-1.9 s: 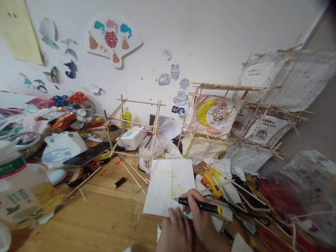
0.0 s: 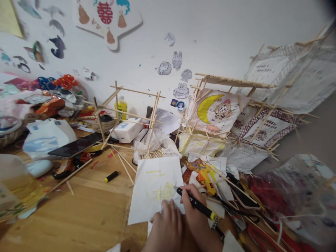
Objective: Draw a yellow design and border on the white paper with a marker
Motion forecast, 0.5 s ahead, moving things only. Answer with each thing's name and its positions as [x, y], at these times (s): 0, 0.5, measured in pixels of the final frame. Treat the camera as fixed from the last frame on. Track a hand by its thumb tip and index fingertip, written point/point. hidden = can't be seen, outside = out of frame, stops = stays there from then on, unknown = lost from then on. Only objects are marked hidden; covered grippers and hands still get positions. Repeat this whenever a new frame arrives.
right hand: [185, 190]/[182, 193] [181, 191]/[179, 186]

